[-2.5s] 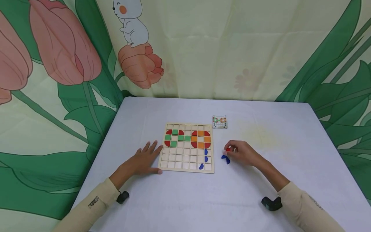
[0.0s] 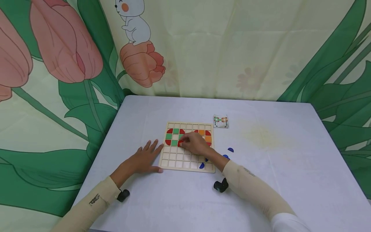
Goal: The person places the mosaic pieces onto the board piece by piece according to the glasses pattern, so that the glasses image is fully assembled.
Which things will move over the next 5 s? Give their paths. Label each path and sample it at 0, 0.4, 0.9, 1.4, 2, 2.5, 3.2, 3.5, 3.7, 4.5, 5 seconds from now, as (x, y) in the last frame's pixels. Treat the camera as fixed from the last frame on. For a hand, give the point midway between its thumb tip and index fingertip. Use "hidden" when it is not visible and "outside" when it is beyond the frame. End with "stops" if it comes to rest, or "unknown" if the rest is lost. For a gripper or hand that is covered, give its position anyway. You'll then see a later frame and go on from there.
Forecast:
blue semicircle mosaic piece: (231, 150) (231, 150) (231, 150) (231, 150) hidden hidden (232, 149) (233, 148) (233, 147) (230, 146) (210, 144)
right hand: (182, 143) (182, 143) (181, 144) (181, 144) (207, 145) (230, 148) (235, 148) (235, 148) (235, 149) (231, 149) (211, 146)

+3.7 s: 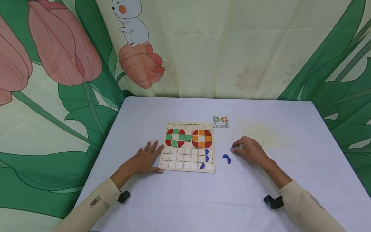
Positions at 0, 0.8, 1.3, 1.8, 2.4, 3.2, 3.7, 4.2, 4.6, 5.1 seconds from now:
blue semicircle mosaic piece: (233, 147) (230, 146) (210, 144) (191, 148) (178, 147) (170, 148) stops
right hand: (235, 149) (231, 148) (210, 146) (192, 150) (179, 150) (170, 149) (169, 150) (169, 150) (169, 150) (188, 148)

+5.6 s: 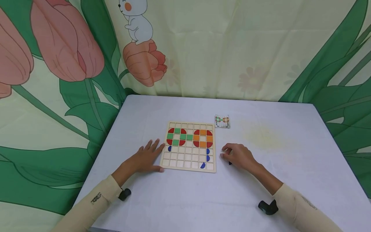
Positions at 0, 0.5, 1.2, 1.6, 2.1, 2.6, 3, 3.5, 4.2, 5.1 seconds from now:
blue semicircle mosaic piece: (230, 163) (230, 163) (230, 163) (230, 163) (230, 164) (231, 166) (229, 164) (215, 156) (196, 152) (176, 153)
right hand: (223, 153) (229, 157) (230, 159) (232, 164) (231, 167) (233, 169) (230, 167) (214, 161) (196, 155) (176, 155)

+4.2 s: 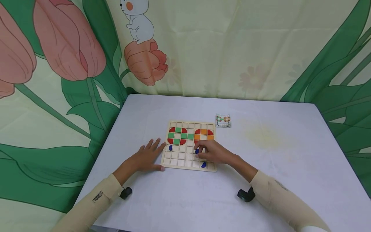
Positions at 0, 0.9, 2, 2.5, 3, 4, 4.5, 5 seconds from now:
blue semicircle mosaic piece: (197, 151) (177, 152) (170, 154) stops
right hand: (197, 155) (177, 154) (170, 155) (169, 155) (173, 153) (232, 158) (234, 154) (233, 157)

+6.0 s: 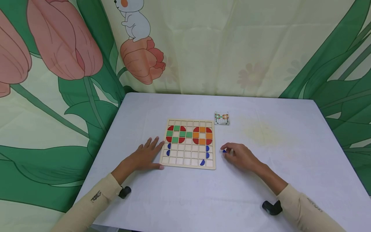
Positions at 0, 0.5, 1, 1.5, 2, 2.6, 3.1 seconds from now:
blue semicircle mosaic piece: (224, 151) (218, 151) (203, 152) (186, 152) (174, 157) (171, 160) (171, 161)
right hand: (224, 154) (219, 154) (204, 154) (188, 154) (175, 159) (172, 161) (172, 162)

